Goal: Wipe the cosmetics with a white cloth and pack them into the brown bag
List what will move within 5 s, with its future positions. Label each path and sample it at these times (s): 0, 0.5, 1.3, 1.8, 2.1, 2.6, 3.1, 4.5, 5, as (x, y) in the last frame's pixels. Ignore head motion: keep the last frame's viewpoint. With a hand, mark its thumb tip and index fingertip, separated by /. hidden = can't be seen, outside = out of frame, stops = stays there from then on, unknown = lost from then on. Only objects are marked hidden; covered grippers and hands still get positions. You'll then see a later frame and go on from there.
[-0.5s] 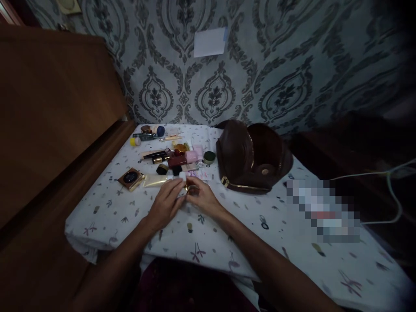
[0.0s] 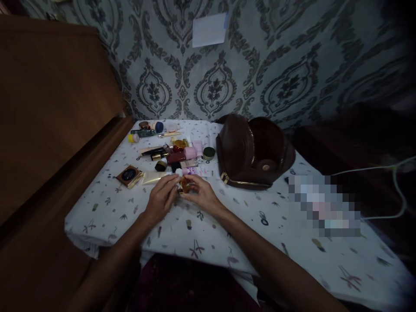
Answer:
white cloth: (178, 180) (178, 179) (166, 191) (164, 185) (164, 180) (166, 182) (171, 196) (193, 191) (194, 197)
frosted jar with gold lid: (183, 185) (181, 186) (179, 184) (178, 183) (178, 183) (180, 183) (184, 193) (184, 199) (183, 203)
left hand: (175, 188)/(183, 178) (175, 183)/(182, 177) (167, 176)/(171, 174) (165, 179)/(168, 172) (168, 180)/(168, 172) (171, 182)/(173, 176) (175, 193)/(176, 185) (183, 195)/(195, 193) (188, 200)/(193, 211)
right hand: (179, 195)/(181, 177) (179, 196)/(181, 179) (184, 190)/(184, 176) (182, 193)/(186, 176) (182, 191)/(185, 173) (185, 187)/(184, 172) (185, 196)/(181, 180) (179, 213)/(185, 200) (180, 213)/(178, 188)

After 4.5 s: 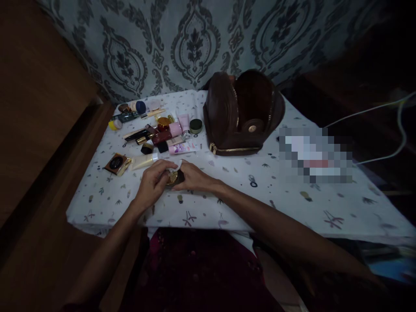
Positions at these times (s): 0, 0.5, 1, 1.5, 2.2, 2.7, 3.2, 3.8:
white cloth: (176, 167) (176, 172) (160, 173) (158, 169) (162, 169) (154, 182) (155, 186) (159, 185)
left hand: (167, 173)/(178, 169) (170, 177)/(177, 186) (153, 177)/(162, 179) (158, 165)/(169, 163) (164, 162)/(174, 162) (157, 177)/(157, 170) (157, 180)/(155, 176) (162, 184)/(160, 183)
right hand: (170, 191)/(175, 177) (171, 191)/(165, 167) (170, 191)/(164, 169) (171, 191)/(167, 152) (171, 191)/(168, 150) (171, 190)/(165, 170) (171, 191)/(171, 172) (170, 186)/(168, 169)

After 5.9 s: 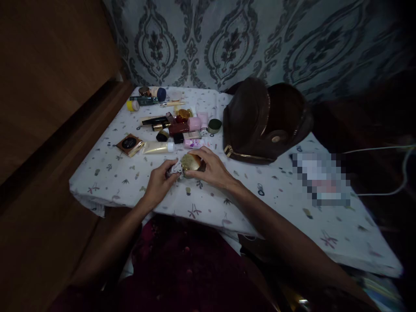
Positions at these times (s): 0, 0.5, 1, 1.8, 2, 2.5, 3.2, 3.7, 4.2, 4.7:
white cloth: (175, 170) (174, 169) (173, 168) (174, 167) (174, 167) (173, 167) (175, 169) (176, 169) (191, 167) (204, 171)
frosted jar with gold lid: (190, 164) (188, 167) (187, 168) (188, 166) (187, 167) (188, 167) (190, 168) (192, 166) (198, 162) (199, 159)
left hand: (179, 173)/(181, 163) (178, 172)/(179, 162) (177, 171)/(178, 162) (177, 171)/(179, 162) (177, 170)/(179, 162) (177, 170)/(179, 162) (177, 171)/(180, 161) (178, 173)/(180, 162) (183, 175)/(195, 163) (199, 186)/(208, 181)
right hand: (183, 172)/(186, 155) (185, 175)/(178, 158) (186, 176)/(177, 161) (183, 177)/(182, 154) (185, 176)/(181, 159) (190, 176)/(181, 157) (186, 179)/(185, 161) (186, 175)/(189, 160) (194, 157)/(202, 160) (208, 147)/(204, 156)

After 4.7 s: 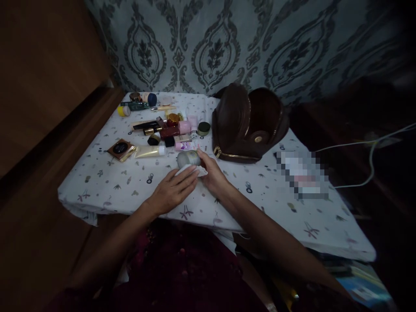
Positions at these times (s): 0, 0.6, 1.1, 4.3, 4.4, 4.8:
white cloth: (194, 172) (197, 162) (176, 177) hidden hidden (173, 163)
frosted jar with gold lid: (188, 160) (197, 166) (187, 159) hidden hidden hidden
left hand: (189, 187)/(198, 182) (183, 175)/(199, 161) (179, 165)/(182, 164) unknown
right hand: (196, 149)/(193, 158) (198, 149)/(193, 154) (191, 165)/(194, 148) unknown

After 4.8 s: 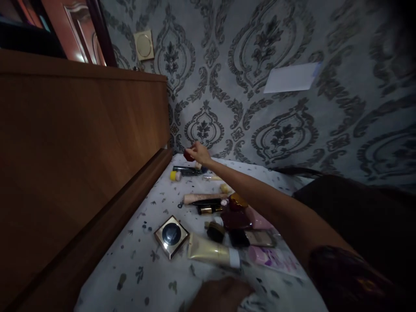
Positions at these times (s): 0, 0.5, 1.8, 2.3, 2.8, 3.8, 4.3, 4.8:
white cloth: (255, 304) (205, 280) outside outside outside outside outside outside
dark red jar with rose-gold lid: (189, 155) outside outside outside outside outside outside outside
left hand: outside/(258, 297) (212, 291)/(210, 272) outside outside outside outside outside outside
right hand: (187, 150)/(189, 150) outside/(252, 275) outside outside outside outside outside outside

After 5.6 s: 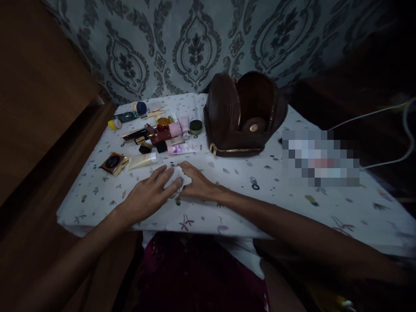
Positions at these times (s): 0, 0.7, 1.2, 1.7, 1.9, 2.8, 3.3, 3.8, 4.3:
white cloth: (178, 179) (168, 182) (157, 190) (174, 192) (145, 190) (167, 192) (165, 191) (166, 191) (166, 186)
left hand: (165, 190)/(181, 182) (170, 190)/(165, 175) (151, 198)/(163, 190) (151, 206)/(175, 186) (142, 197)/(152, 188) (157, 188)/(171, 175) (154, 190)/(167, 176) (155, 191)/(168, 174) (156, 188)/(168, 170)
right hand: (172, 192)/(171, 178) (168, 195)/(173, 179) (170, 195)/(170, 177) (170, 190)/(163, 169) (167, 192)/(161, 174) (176, 179)/(172, 163) (177, 180)/(173, 163) (175, 170)/(171, 160) (178, 175)/(169, 159)

